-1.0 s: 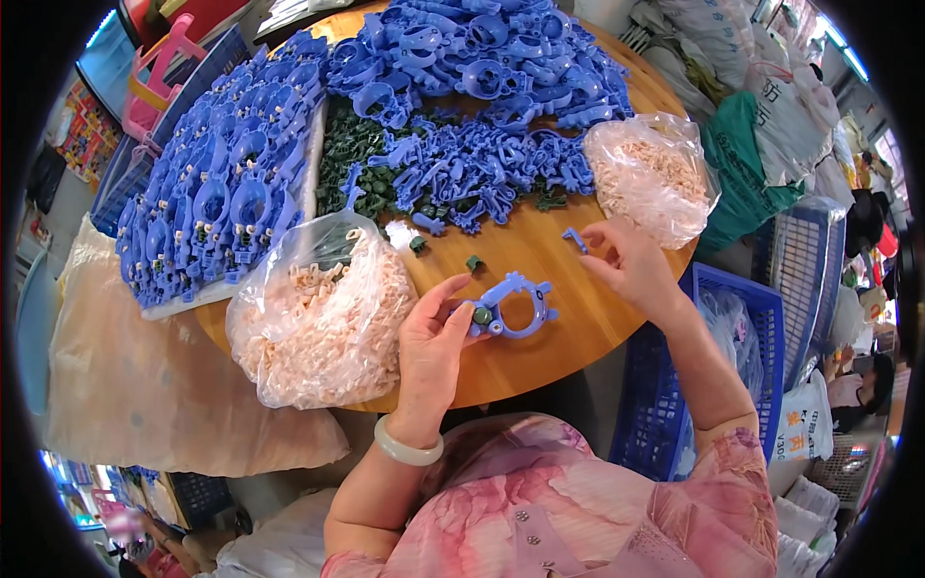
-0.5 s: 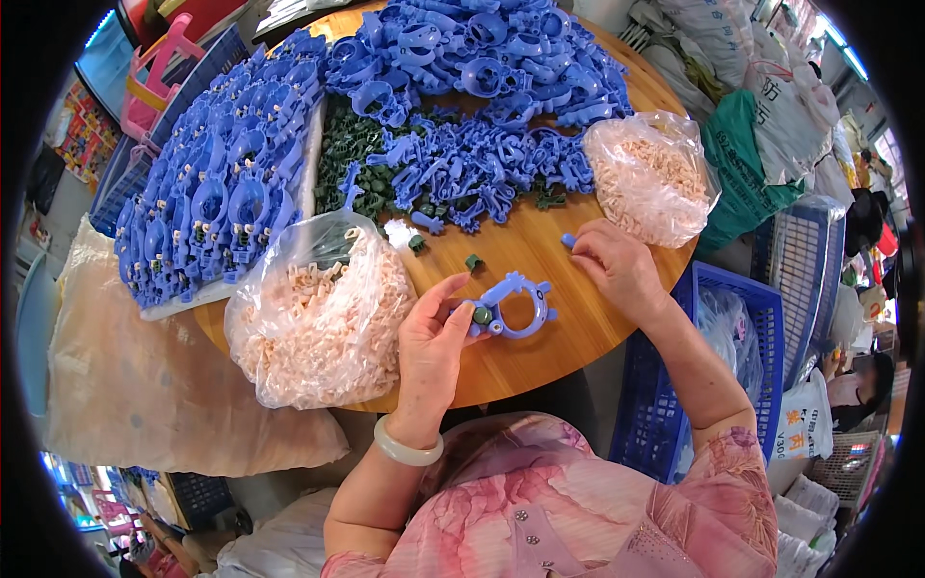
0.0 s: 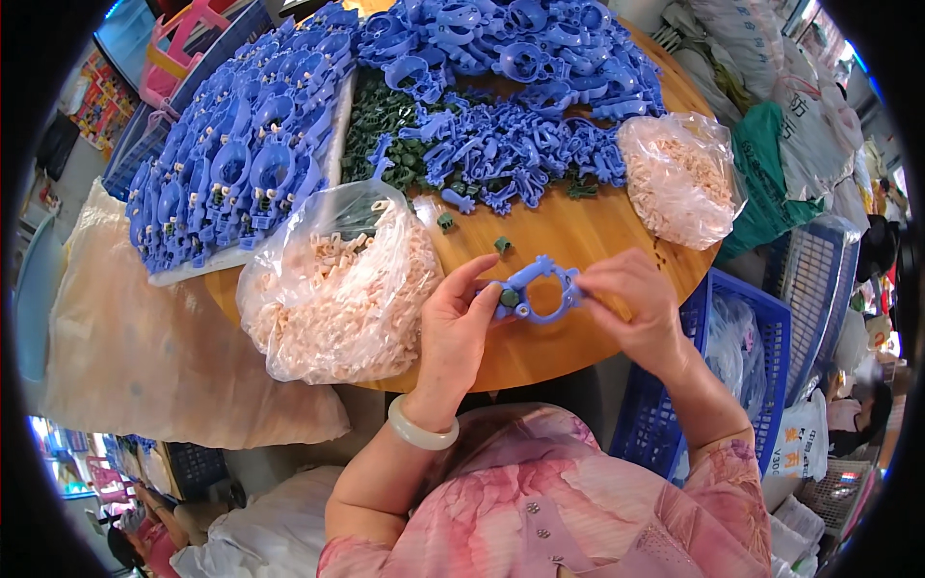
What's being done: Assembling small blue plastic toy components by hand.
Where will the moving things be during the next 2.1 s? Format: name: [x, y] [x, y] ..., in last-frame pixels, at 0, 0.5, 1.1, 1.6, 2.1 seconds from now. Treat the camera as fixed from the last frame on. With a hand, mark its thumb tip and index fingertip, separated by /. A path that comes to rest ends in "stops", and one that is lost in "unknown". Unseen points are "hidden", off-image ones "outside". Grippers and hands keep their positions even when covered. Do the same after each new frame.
small blue plastic lever: [580, 293] [538, 310] stops
right hand: [586, 298]/[583, 278] [555, 319]/[544, 301] stops

